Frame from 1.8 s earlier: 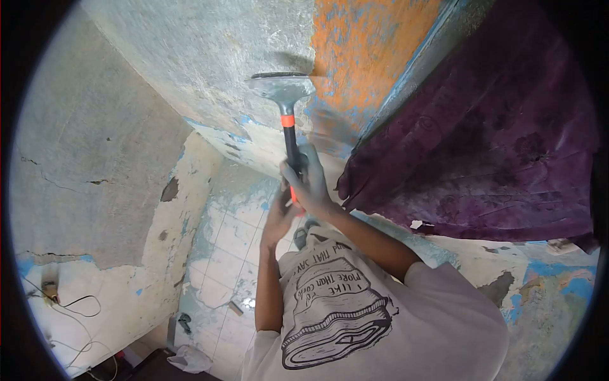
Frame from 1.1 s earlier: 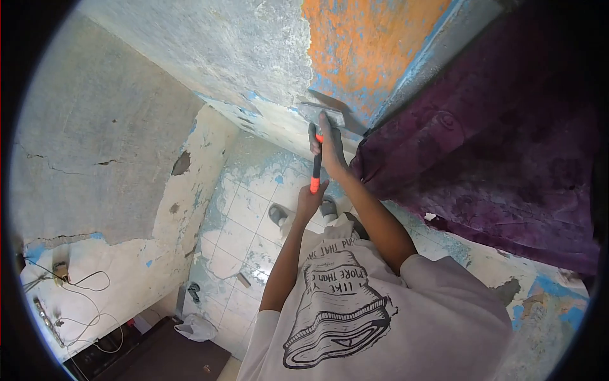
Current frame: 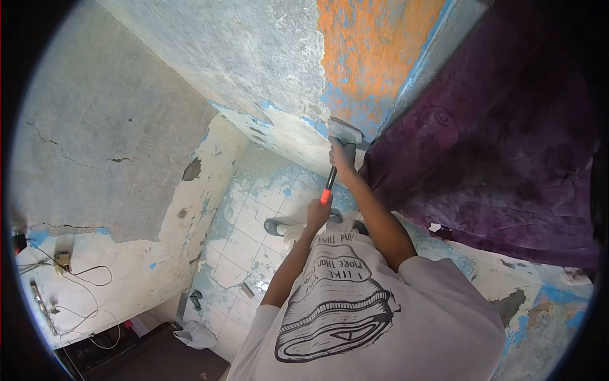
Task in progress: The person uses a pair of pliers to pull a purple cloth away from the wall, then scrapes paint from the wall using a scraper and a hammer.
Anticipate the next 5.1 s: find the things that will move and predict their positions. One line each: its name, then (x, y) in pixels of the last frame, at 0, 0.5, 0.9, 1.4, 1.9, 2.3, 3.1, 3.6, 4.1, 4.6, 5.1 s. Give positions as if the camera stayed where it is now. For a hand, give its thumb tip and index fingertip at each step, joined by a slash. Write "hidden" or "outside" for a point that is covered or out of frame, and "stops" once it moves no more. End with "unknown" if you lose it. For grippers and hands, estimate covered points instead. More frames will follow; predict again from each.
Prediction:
wide-blade scraper with black and orange handle: (336, 164) (329, 153) (331, 158) (326, 149) (323, 149) (326, 152) (330, 153) (334, 155) (329, 159) (333, 162) (335, 165)
left hand: (332, 194)/(326, 207) (326, 190)/(322, 201) (319, 188)/(314, 199) (319, 178)/(314, 188) (317, 181)/(315, 185) (317, 184)/(316, 188) (328, 185)/(325, 194) (335, 187)/(330, 198) (322, 192)/(319, 197) (326, 194)/(323, 199) (328, 196)/(325, 200)
right hand: (327, 136)/(332, 142) (323, 124)/(329, 133) (324, 131)/(331, 139) (318, 118)/(328, 128) (314, 117)/(324, 129) (318, 119)/(328, 130) (318, 122)/(323, 128) (321, 128)/(330, 137) (320, 131)/(329, 139) (323, 135)/(334, 145) (325, 141)/(333, 147)

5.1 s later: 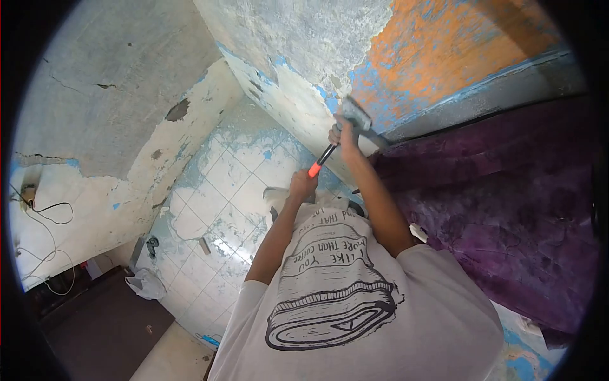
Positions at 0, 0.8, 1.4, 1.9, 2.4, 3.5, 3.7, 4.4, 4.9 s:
wide-blade scraper with black and orange handle: (335, 144) (329, 134) (341, 128) (343, 129) (339, 133) (335, 143) (338, 141) (346, 141) (337, 149)
left hand: (317, 173)/(312, 176) (307, 162)/(303, 167) (327, 158)/(318, 166) (330, 153)/(318, 164) (326, 158)/(313, 168) (311, 168)/(306, 172) (311, 170)/(309, 172) (321, 171)/(318, 173) (314, 178)/(310, 180)
right hand: (335, 117)/(341, 126) (333, 105)/(340, 119) (344, 96)/(352, 110) (350, 97)/(363, 116) (345, 104)/(353, 120) (341, 115)/(351, 131) (343, 114)/(353, 130) (352, 113)/(362, 132) (339, 121)/(351, 134)

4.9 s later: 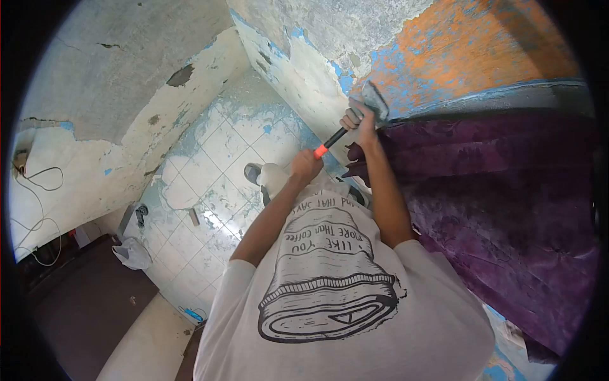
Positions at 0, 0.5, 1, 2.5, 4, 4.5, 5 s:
wide-blade scraper with black and orange handle: (346, 129) (344, 130) (349, 120) (338, 146) (359, 142) (357, 141) (364, 136)
left hand: (318, 156)/(313, 158) (313, 157)/(309, 158) (316, 149)/(311, 149) (317, 169)/(312, 168) (331, 168)/(321, 164) (329, 162)/(323, 164) (332, 157)/(325, 156)
right hand: (353, 100)/(363, 116) (352, 101)/(360, 117) (362, 89)/(371, 108) (354, 130)/(349, 134) (380, 126)/(368, 131) (377, 124)/(368, 131) (384, 123)/(373, 128)

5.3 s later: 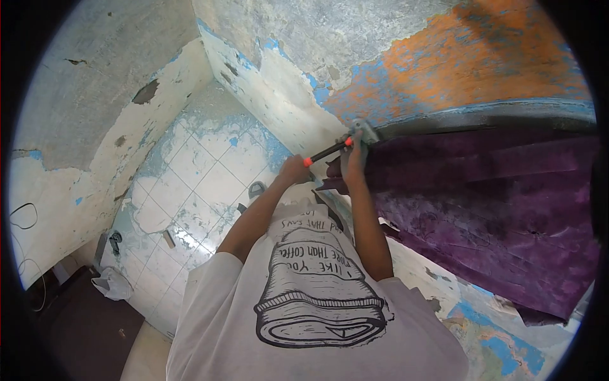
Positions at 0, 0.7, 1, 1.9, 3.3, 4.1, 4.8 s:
wide-blade scraper with black and orange handle: (339, 146) (337, 149) (331, 152) (326, 148) (339, 120) (344, 106) (349, 88)
left hand: (307, 169)/(299, 165) (306, 171)/(299, 168) (304, 173)/(295, 172) (310, 174)/(295, 181) (320, 148)/(310, 153) (324, 136)/(319, 139) (320, 123)/(313, 125)
right hand: (360, 132)/(350, 135) (358, 135)/(347, 138) (353, 139)/(344, 143) (340, 133)/(333, 134) (373, 90)/(355, 100) (383, 67)/(361, 84) (396, 61)/(369, 78)

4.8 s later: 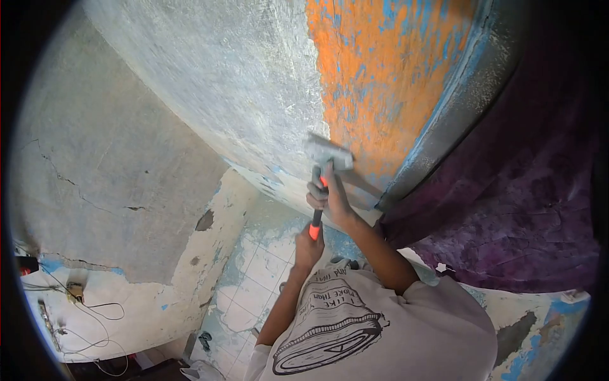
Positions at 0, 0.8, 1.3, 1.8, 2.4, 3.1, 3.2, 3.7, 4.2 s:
wide-blade scraper with black and orange handle: (322, 196) (322, 198) (325, 213) (314, 196) (297, 168) (298, 177) (292, 170) stops
left hand: (320, 227)/(318, 229) (327, 225)/(322, 237) (333, 241)/(328, 254) (317, 233)/(320, 250) (302, 214)/(302, 232) (299, 221)/(298, 232) (292, 215)/(292, 226) (292, 216)/(291, 227) (299, 216)/(298, 230)
right hand: (332, 163)/(322, 187) (331, 163)/(321, 189) (327, 184)/(324, 206) (318, 165)/(308, 181) (302, 129)/(288, 155) (305, 138)/(290, 159) (302, 129)/(285, 152) (307, 131)/(288, 155) (304, 131)/(289, 155)

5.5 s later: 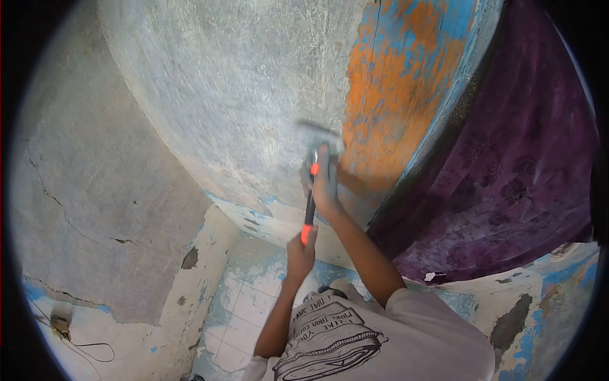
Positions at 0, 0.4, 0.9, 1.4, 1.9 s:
wide-blade scraper with black and orange handle: (312, 186) (313, 175) (311, 194) (317, 254) (331, 235)
left hand: (316, 229)/(314, 244) (316, 222)/(314, 240) (312, 236)/(308, 255) (317, 278)/(310, 287) (330, 263)/(323, 272)
right hand: (328, 147)/(310, 167) (327, 138)/(308, 163) (321, 158)/(308, 178) (322, 229)/(316, 243) (334, 208)/(331, 220)

